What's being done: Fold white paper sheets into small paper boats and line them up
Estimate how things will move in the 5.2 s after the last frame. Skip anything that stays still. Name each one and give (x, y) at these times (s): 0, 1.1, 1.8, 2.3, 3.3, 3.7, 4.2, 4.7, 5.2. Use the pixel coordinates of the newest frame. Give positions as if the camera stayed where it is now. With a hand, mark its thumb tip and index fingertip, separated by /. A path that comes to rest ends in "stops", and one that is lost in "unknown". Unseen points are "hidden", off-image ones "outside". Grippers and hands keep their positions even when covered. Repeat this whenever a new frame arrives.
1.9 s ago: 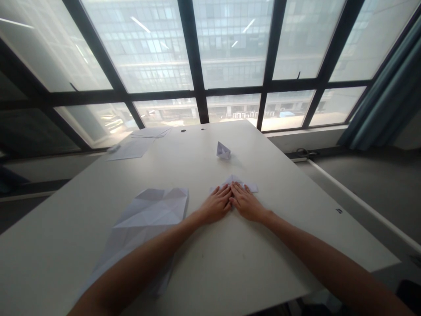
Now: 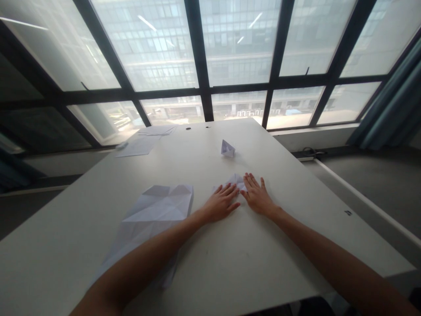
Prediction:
left hand: (240, 205)/(242, 190) (232, 198)/(228, 184) (225, 190)/(226, 181) (225, 192)/(232, 183) (222, 187)/(225, 183) (222, 188)/(222, 187) (222, 187)/(223, 185) (226, 189)/(227, 187) (221, 183)/(221, 178)
right hand: (242, 190)/(243, 178) (246, 191)/(247, 181) (246, 189)/(244, 179) (246, 186)/(248, 175) (247, 189)/(248, 186) (247, 187)/(247, 184) stops

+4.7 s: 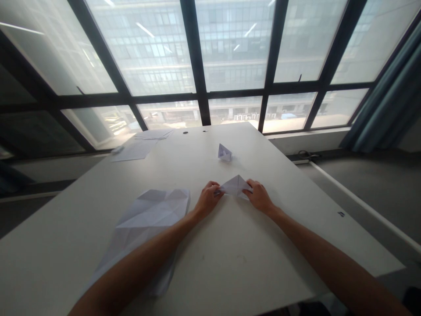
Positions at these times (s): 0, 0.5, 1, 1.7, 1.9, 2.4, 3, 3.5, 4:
white folded paper boat: (236, 186) (235, 186) (236, 184) (235, 179) (234, 179) (233, 176) (233, 177) (233, 177) (235, 181)
left hand: (223, 192)/(224, 191) (218, 187)/(218, 182) (222, 187)/(222, 189) (221, 185)/(220, 187) (220, 185)/(220, 186) (221, 184)/(219, 185) (221, 184)/(220, 186) (220, 184)/(220, 185) (222, 188)/(221, 180)
right hand: (244, 190)/(245, 188) (245, 188)/(246, 188) (245, 186)/(245, 187) (256, 175)/(251, 177) (254, 178)/(250, 180) (254, 180)/(253, 178) (255, 176)/(256, 171) (251, 178)/(252, 178) (254, 179)/(255, 178)

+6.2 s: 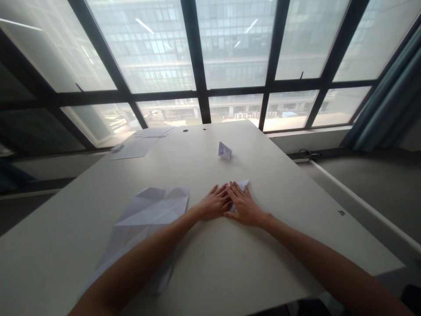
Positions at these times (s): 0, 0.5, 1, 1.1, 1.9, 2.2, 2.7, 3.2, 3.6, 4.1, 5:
white folded paper boat: (234, 197) (235, 198) (234, 190) (234, 190) (235, 187) (234, 186) (231, 188) (229, 187) (229, 187) (233, 190) (234, 193)
left hand: (231, 207)/(238, 197) (232, 205)/(239, 193) (223, 196)/(231, 193) (226, 197)/(230, 192) (228, 192)/(226, 182) (232, 198)/(227, 182) (223, 185)/(228, 181) (219, 183)/(225, 177) (223, 186)/(222, 175) (227, 192)/(224, 175) (232, 205)/(239, 193)
right hand: (224, 213)/(227, 186) (238, 193)/(239, 182) (242, 191)/(243, 184) (243, 191)/(243, 184) (244, 187)/(242, 178) (242, 185)/(243, 178) (237, 190)/(235, 182) (243, 192)/(231, 179) (242, 197)/(234, 176) (243, 189)/(240, 177) (239, 197)/(232, 186)

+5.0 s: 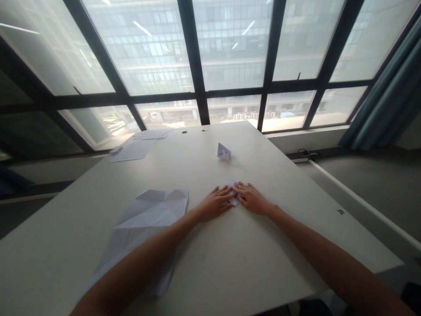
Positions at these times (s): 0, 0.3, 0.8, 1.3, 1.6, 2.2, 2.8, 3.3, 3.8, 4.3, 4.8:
white folded paper boat: (234, 194) (233, 194) (233, 194) (234, 195) (233, 196) (232, 197) (232, 197) (231, 192) stops
left hand: (233, 206)/(239, 193) (232, 209)/(240, 200) (231, 204)/(232, 195) (228, 196)/(230, 194) (226, 192)/(228, 193) (223, 192)/(224, 189) (223, 194)/(224, 188) (223, 191)/(226, 185) (221, 188)/(223, 190) (224, 192)/(227, 191) (224, 190)/(228, 183)
right hand: (238, 197)/(231, 187) (241, 194)/(231, 187) (242, 195)/(234, 185) (245, 196)/(235, 190) (241, 191)/(239, 194) (242, 190)/(240, 188) (242, 191)/(240, 189) (240, 190)/(240, 191) (240, 187)/(239, 190) (240, 191)/(238, 193) (241, 190)/(238, 188)

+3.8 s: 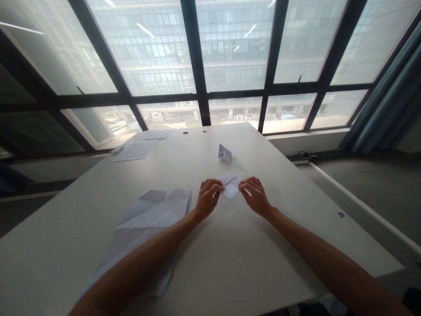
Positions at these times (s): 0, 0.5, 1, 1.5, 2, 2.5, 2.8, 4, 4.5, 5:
white folded paper boat: (230, 188) (232, 189) (231, 191) (232, 192) (232, 193) (233, 191) (233, 190) (228, 194) (231, 194) (230, 205)
left hand: (222, 189)/(223, 191) (225, 193)/(228, 192) (224, 191)/(228, 184) (226, 195)/(230, 193) (228, 200)/(230, 195) (228, 195)/(230, 191) (226, 192)/(230, 183) (226, 193)/(225, 187) (231, 195)/(230, 181) (232, 195)/(228, 203)
right hand: (241, 189)/(239, 192) (240, 192)/(238, 194) (242, 192)/(238, 189) (238, 196)/(234, 194) (236, 198)/(234, 191) (237, 196)/(233, 189) (239, 194)/(240, 174) (234, 199)/(230, 193) (235, 191)/(235, 186) (231, 197)/(239, 202)

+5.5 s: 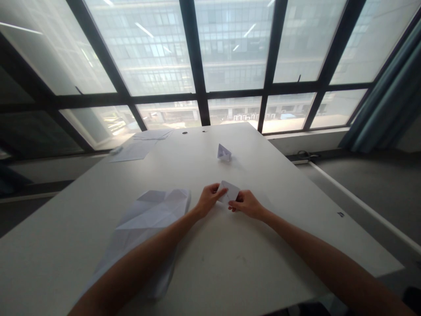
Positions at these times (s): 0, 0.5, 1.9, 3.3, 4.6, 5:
white folded paper boat: (228, 193) (229, 195) (229, 203) (229, 182) (231, 203) (227, 190)
left hand: (227, 188)/(227, 191) (231, 195)/(230, 194) (230, 191)/(227, 200) (222, 187)/(218, 173) (218, 180)/(223, 181) (227, 191)/(229, 192)
right hand: (228, 204)/(230, 205) (229, 204)/(230, 205) (233, 193)/(240, 202) (250, 178)/(250, 180) (232, 202)/(243, 207) (230, 202)/(232, 206)

